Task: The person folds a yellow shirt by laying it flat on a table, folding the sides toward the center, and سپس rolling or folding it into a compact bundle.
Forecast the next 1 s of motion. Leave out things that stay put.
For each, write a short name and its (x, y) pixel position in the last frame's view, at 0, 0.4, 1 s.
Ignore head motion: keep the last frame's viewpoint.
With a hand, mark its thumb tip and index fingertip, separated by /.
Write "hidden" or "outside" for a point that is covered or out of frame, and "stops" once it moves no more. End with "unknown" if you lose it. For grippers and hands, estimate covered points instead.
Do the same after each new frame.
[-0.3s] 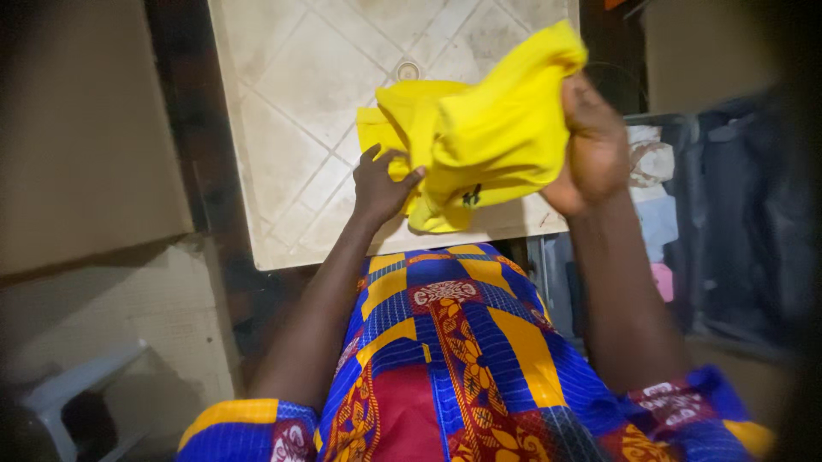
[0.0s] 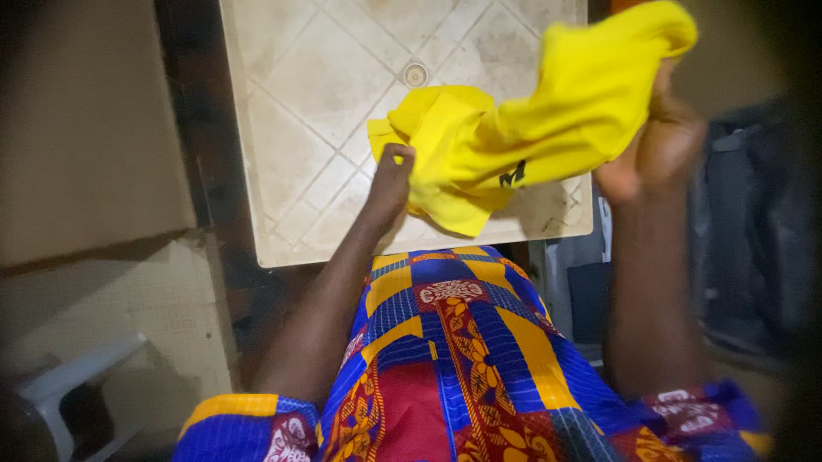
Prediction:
yellow shirt: (514, 131) (479, 134) (429, 146)
left hand: (418, 153)/(415, 155) (416, 123)/(414, 121) (426, 181)/(376, 137)
right hand: (665, 63)/(622, 39) (595, 85)/(680, 54) (443, 126)/(439, 114)

